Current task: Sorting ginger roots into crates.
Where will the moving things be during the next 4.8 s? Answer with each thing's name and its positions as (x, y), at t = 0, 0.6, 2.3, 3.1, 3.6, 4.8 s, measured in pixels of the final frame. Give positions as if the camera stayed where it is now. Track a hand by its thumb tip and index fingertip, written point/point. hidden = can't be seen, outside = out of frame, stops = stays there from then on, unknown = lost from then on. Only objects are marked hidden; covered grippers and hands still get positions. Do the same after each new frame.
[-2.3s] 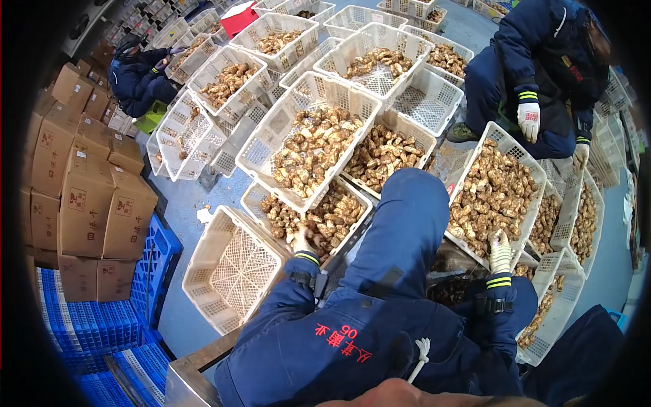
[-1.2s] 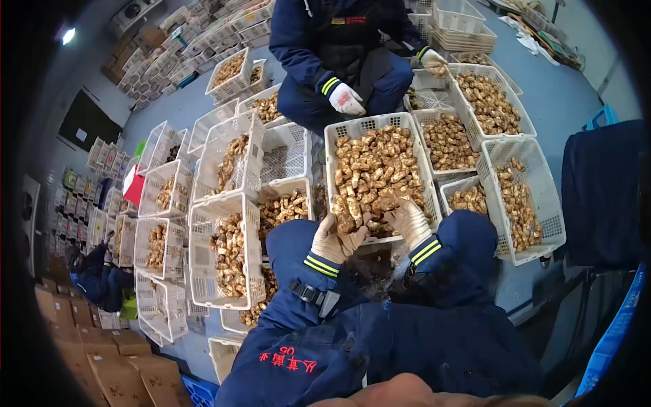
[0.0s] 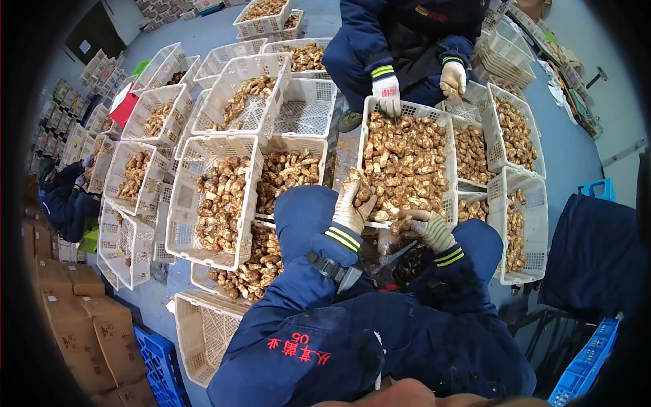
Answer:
thick brown ginger root: (359, 188) (327, 149) hidden hidden hidden hidden
left hand: (355, 183)/(360, 182) (355, 194)/(361, 189) (405, 177)/(400, 172) (401, 189)/(395, 183) (390, 183)/(396, 185) (395, 191)/(398, 185)
right hand: (409, 223)/(403, 215) (307, 179)/(327, 138) (485, 149)/(477, 144) (429, 178)/(434, 163) (439, 174)/(422, 174) (428, 184)/(418, 176)

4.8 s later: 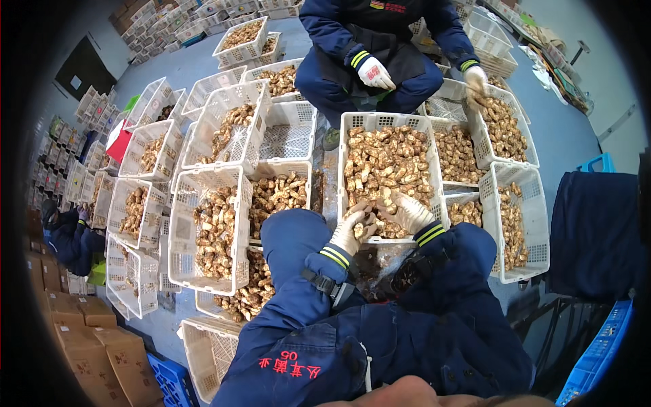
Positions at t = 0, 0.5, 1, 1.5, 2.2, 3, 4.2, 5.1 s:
pale-tipped ginger root: (359, 230) (353, 223) (341, 214) (361, 223) (365, 220) (359, 213) (365, 226) (369, 217)
left hand: (360, 211)/(365, 204) (353, 206)/(355, 201) (351, 210)/(350, 203) (361, 209)/(363, 201) (353, 201)/(368, 203) (367, 212)/(364, 208) (369, 212)/(371, 204) (375, 208)/(374, 202)
right hand: (396, 199)/(387, 192) (380, 220)/(381, 211) (389, 200)/(380, 203) (433, 202)/(415, 191) (378, 212)/(375, 203) (417, 196)/(418, 196) (403, 191)/(399, 188) (420, 178)/(415, 174)

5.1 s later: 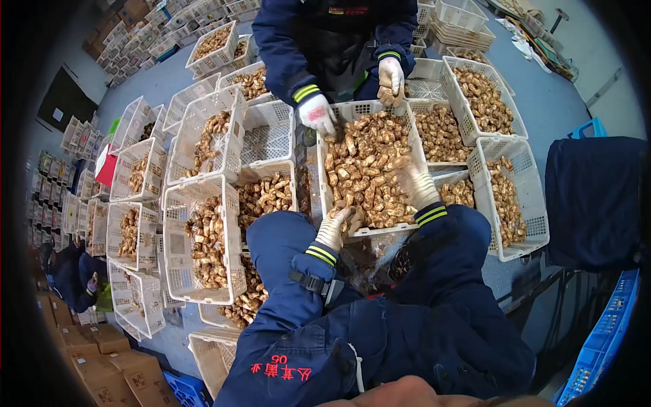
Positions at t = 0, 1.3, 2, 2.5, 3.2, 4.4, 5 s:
pale-tipped ginger root: (343, 219) (336, 220) (335, 231) (333, 230) (329, 224) stops
left hand: (347, 209)/(346, 203) (341, 212)/(338, 207) (335, 216)/(337, 205) (335, 214)/(341, 206) (313, 204)/(339, 202) stops
right hand: (392, 170)/(387, 167) (378, 196)/(379, 186) (369, 196)/(367, 193) (371, 200)/(370, 193) (369, 187)/(356, 189) (366, 191)/(357, 192) (358, 201)/(367, 190)

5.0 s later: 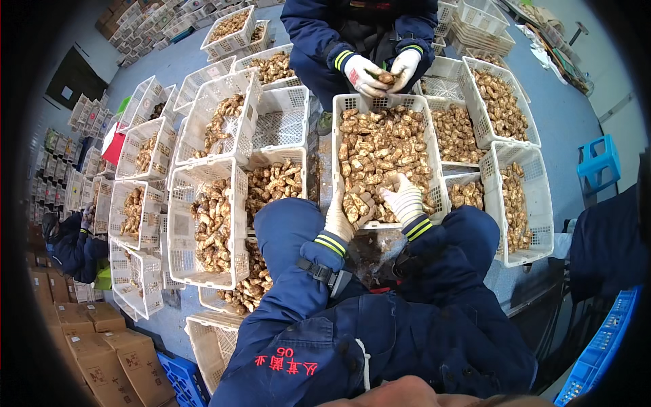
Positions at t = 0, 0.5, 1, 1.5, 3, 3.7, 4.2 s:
pale-tipped ginger root: (351, 210) (352, 207) (347, 211) (355, 211) (368, 205) (363, 204) (362, 205)
elongated tan ginger root: (360, 205) (358, 205) (356, 206) (366, 205) (377, 199) (372, 199) (371, 200)
left hand: (339, 186)/(362, 188) (333, 184)/(360, 187) (334, 186)/(365, 185) (347, 187)/(370, 185) (357, 178)/(378, 182) (352, 181)/(373, 183) (352, 181)/(370, 183)
right hand: (382, 189)/(392, 179) (359, 203)/(363, 179) (371, 209)/(371, 187) (439, 160)/(430, 156) (405, 148)/(404, 144) (429, 133)/(418, 130) (425, 144)/(425, 136)

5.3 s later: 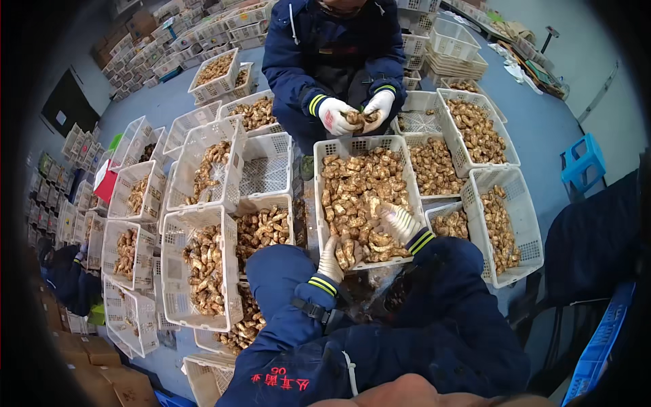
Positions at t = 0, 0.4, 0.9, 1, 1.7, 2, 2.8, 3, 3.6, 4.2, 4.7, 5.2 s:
elongated tan ginger root: (349, 251) (349, 243) (344, 243) (349, 243) (341, 240) (337, 246) (337, 250) (336, 250) (343, 249) stops
left hand: (335, 234)/(351, 235) (321, 228)/(347, 224) (325, 230)/(347, 225) (328, 229)/(350, 224) (326, 228)/(336, 223) (328, 238)/(325, 231) (327, 235)/(329, 232) (327, 236)/(328, 233) (335, 238)/(336, 234) (332, 232)/(339, 230) stops
right hand: (385, 205)/(377, 207) (370, 229)/(372, 219) (389, 215)/(388, 205) (392, 209)/(391, 201) (392, 216)/(392, 210) (378, 238)/(380, 226) (366, 215)/(363, 213) (371, 210)/(368, 213) (366, 209)/(370, 200) (373, 210)/(367, 216) (393, 192)/(394, 183) (376, 204)/(373, 198)

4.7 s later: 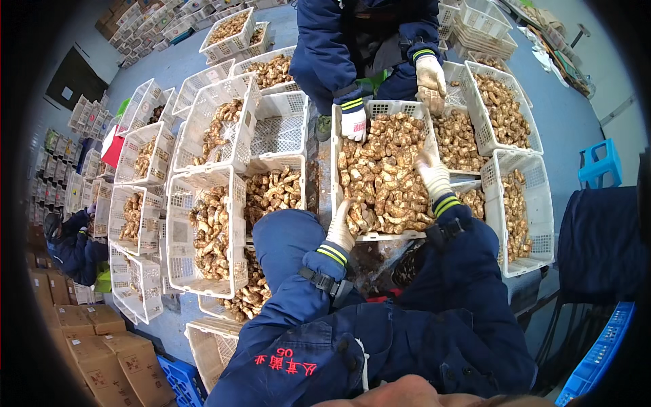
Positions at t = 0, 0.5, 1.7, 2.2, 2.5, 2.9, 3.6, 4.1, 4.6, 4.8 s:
pale-tipped ginger root: (352, 224) (351, 222) hidden hidden hidden hidden hidden (341, 211) (245, 249) hidden
elongated tan ginger root: (358, 218) (358, 215) hidden hidden hidden hidden hidden (349, 202) (249, 237) hidden
small brown ginger root: hidden (400, 167) (472, 131) hidden hidden hidden hidden hidden hidden hidden
left hand: (344, 200)/(354, 200) (346, 197)/(356, 197) (351, 194)/(354, 194) (355, 195)/(364, 199) (361, 202)/(358, 193) (365, 236)/(354, 215) (369, 252)/(359, 231) (356, 210)/(346, 198) (255, 248)/(243, 239) (258, 297)/(250, 292)
right hand: (414, 162)/(415, 153) (395, 174)/(392, 167) (487, 123)/(477, 121) (415, 183)/(417, 172) (404, 184)/(399, 167) (382, 232)/(372, 214) (375, 254)/(371, 235) (414, 186)/(416, 171) (388, 216)/(380, 205) (394, 222)/(392, 204)

